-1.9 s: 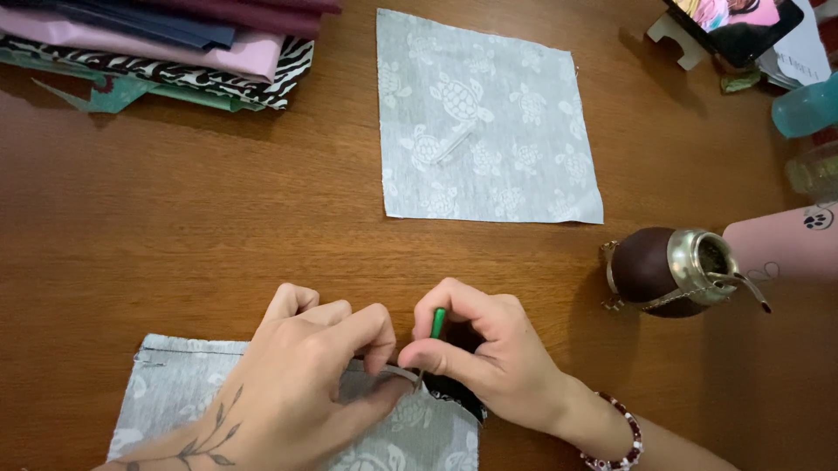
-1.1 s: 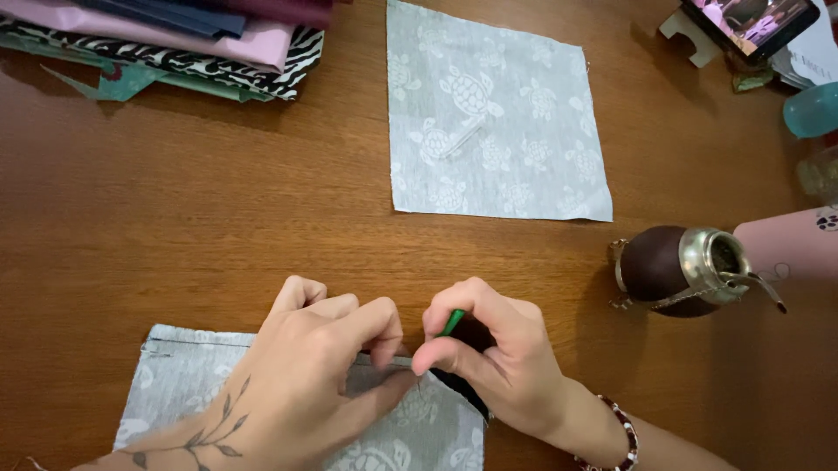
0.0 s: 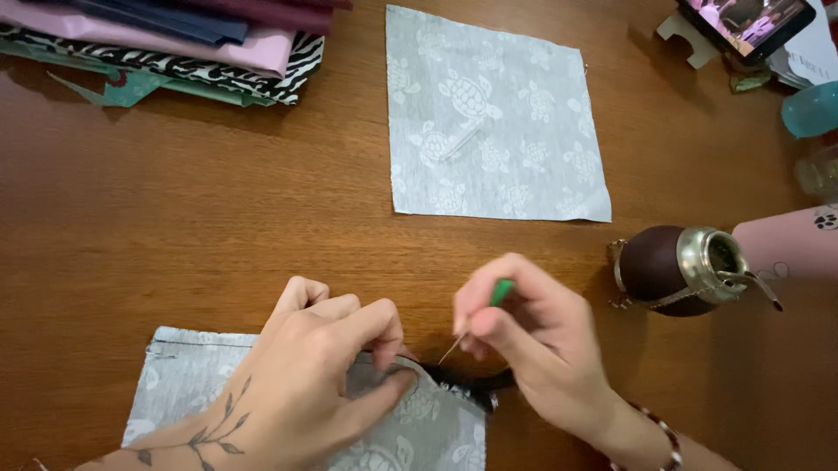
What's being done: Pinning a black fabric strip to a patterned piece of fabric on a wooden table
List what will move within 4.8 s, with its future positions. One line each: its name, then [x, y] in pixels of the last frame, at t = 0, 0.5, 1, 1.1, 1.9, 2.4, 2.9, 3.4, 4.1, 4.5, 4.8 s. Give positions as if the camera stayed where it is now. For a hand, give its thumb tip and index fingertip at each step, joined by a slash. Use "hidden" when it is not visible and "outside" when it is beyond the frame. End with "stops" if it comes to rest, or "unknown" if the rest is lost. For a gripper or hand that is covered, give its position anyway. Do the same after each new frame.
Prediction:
green-handled seam ripper: [482, 314] [457, 315] [455, 307] [454, 304] [440, 312] [452, 311] [444, 314] [454, 314] [444, 317] [447, 349] [459, 312]
grey turtle-print fabric with black strip sewn on: [321, 438] [323, 441] [329, 442] [330, 443] [327, 452] [327, 454] stops
left hand: [405, 371]/[373, 371] [399, 365]/[385, 362] [385, 357]/[385, 363] [388, 355]/[384, 363] [382, 358]/[384, 366] [388, 362]/[378, 361] [386, 362]/[378, 363] [388, 361]/[377, 358] [387, 368]/[377, 357] stops
right hand: [478, 321]/[474, 318] [457, 325]/[440, 305] [437, 318]/[437, 310] [437, 314]/[435, 306] [420, 324]/[422, 319] [428, 323]/[436, 321] [422, 323]/[430, 325] [431, 327]/[438, 323] [422, 329]/[431, 328] [428, 371]/[434, 366] [437, 327]/[443, 322]

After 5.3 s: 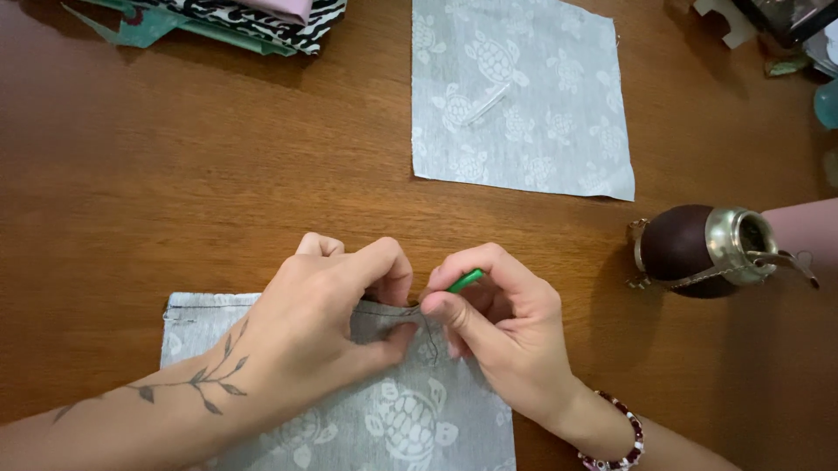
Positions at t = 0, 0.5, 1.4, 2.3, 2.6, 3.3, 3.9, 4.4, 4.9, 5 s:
green-handled seam ripper: [454, 287] [451, 283] [428, 298] [481, 302] [496, 300] [512, 307] [588, 283] outside outside outside
grey turtle-print fabric with black strip sewn on: [340, 416] [339, 417] [342, 422] [340, 419] [342, 417] [353, 411] [352, 401] [366, 386] [373, 376] [367, 380]
left hand: [408, 328]/[389, 308] [403, 327]/[389, 310] [403, 334]/[398, 307] [406, 335]/[398, 311] [406, 333]/[395, 309] [421, 335]/[408, 310] [413, 316]/[393, 306] [411, 321]/[405, 310] [403, 322]/[408, 294] [409, 321]/[413, 284]
right hand: [426, 300]/[439, 295] [422, 295]/[438, 294] [403, 318]/[424, 306] [454, 312]/[457, 324] [465, 302]/[468, 318] [468, 302]/[473, 325] [512, 278]/[519, 287] outside outside outside

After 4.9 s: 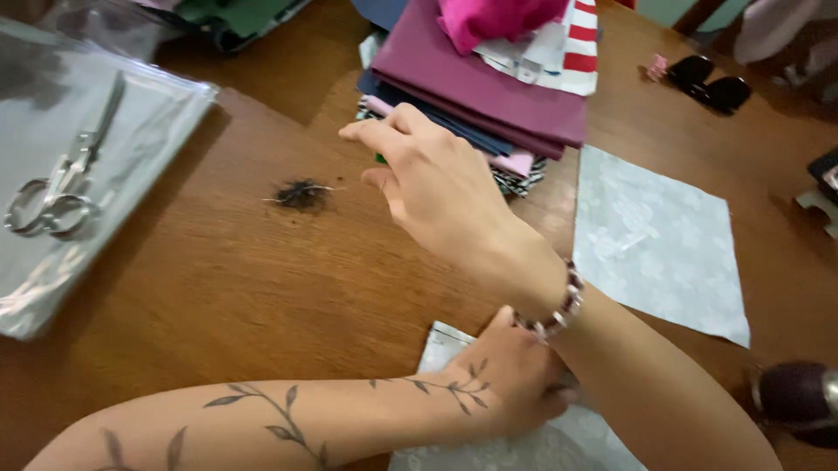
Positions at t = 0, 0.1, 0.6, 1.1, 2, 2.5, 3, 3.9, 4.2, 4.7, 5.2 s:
green-handled seam ripper: [380, 157] [425, 188] [702, 381] [632, 359] [615, 355] [615, 361] [627, 355] [615, 358] [613, 362] [622, 357] [611, 361]
grey turtle-print fabric with black strip sewn on: [530, 433] [522, 436] [534, 445] [545, 437] [556, 429] [556, 435] [549, 440] [548, 442] [543, 444] stops
left hand: [565, 394]/[564, 374] [568, 395]/[566, 368] [564, 397]/[586, 373] [568, 394]/[588, 374] [567, 382]/[595, 360] [571, 384]/[585, 372] [569, 386]/[572, 377] [569, 388]/[568, 377] stops
right hand: [376, 176]/[349, 134] [408, 195]/[390, 164] [733, 353]/[684, 382] [634, 363]/[620, 331] [612, 362]/[604, 335] [607, 369]/[600, 353] [617, 357]/[618, 351] [608, 364]/[609, 354] [600, 367]/[606, 361] [611, 361]/[618, 356] [605, 366]/[609, 358]

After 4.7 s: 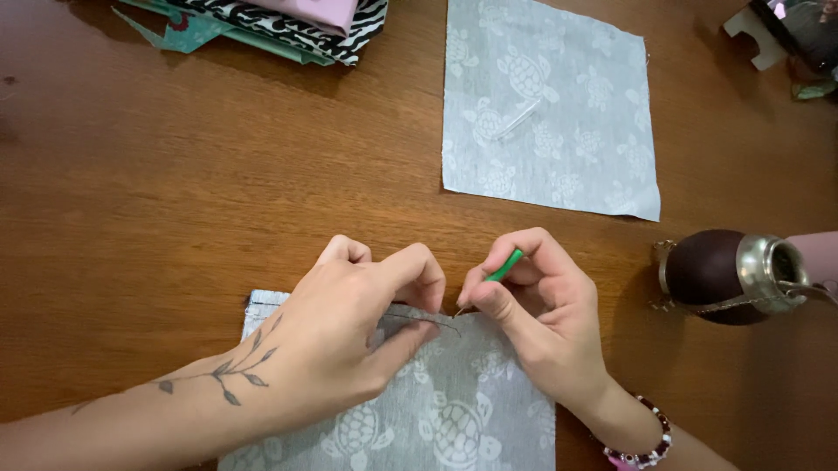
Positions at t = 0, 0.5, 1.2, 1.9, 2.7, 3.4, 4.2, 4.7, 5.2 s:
green-handled seam ripper: [494, 277] [480, 285] [484, 288] [484, 286] [483, 284] [487, 283] [483, 292] [499, 271] [512, 267]
left hand: [429, 329]/[423, 315] [428, 334]/[423, 316] [428, 331]/[423, 315] [428, 340]/[423, 312] [432, 343]/[428, 318] [433, 342]/[438, 315] [433, 340]/[431, 314] [429, 340]/[425, 316] [438, 332]/[436, 294]
right hand: [477, 286]/[491, 275] [469, 295]/[479, 280] [465, 303]/[474, 289] [469, 296]/[485, 280] [465, 299]/[477, 286] [473, 294]/[482, 276] [465, 308]/[475, 294] [495, 282]/[498, 268] [519, 262]/[500, 264]

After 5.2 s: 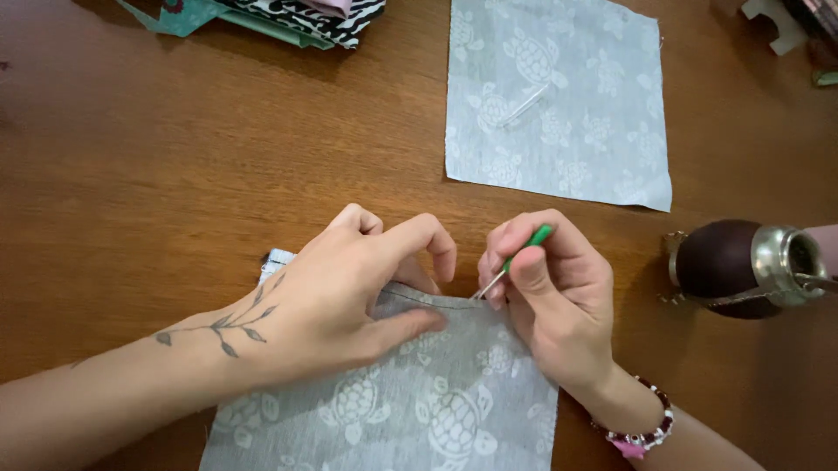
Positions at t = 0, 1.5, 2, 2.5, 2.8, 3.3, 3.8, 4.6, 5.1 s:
green-handled seam ripper: [515, 258] [482, 280] [486, 280] [490, 274] [490, 277] [537, 264] hidden hidden hidden
left hand: [439, 325]/[437, 285] [422, 323]/[421, 304] [422, 324]/[413, 313] [432, 326]/[408, 308] [433, 327]/[408, 307] [430, 311]/[406, 300] [435, 316]/[407, 298] [420, 313]/[422, 294] [407, 316]/[385, 314]
right hand: [522, 253]/[502, 255] [468, 272]/[473, 285] [471, 279]/[460, 300] [498, 254]/[483, 269] [487, 265]/[475, 276] [527, 266]/[506, 287] [464, 322]/[473, 311] [236, 191]/[223, 217] outside

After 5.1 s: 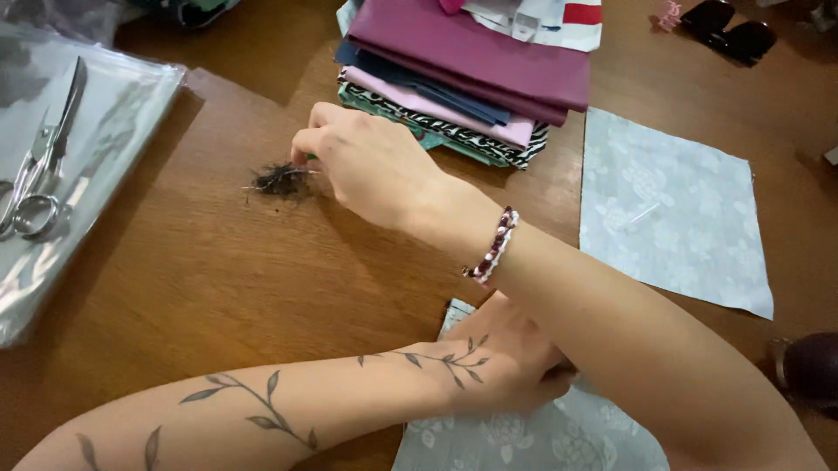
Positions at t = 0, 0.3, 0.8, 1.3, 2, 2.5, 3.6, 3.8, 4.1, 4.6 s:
green-handled seam ripper: hidden hidden [653, 330] [624, 333] [617, 339] [629, 336] [618, 339] [617, 342] [623, 352] [622, 337]
grey turtle-print fabric with black strip sewn on: [534, 412] [533, 422] [544, 433] [549, 418] stops
left hand: [559, 365]/[544, 359] [564, 367]/[547, 364] [574, 371]/[574, 355] [571, 372]/[563, 352] stops
right hand: [343, 164]/[301, 168] [360, 156]/[318, 127] [673, 317]/[646, 320] [635, 324]/[620, 329] [619, 328]/[608, 337] [636, 323]/[625, 332] [623, 328]/[616, 335] [621, 330]/[612, 339] [624, 327]/[616, 343] [628, 329]/[621, 334]

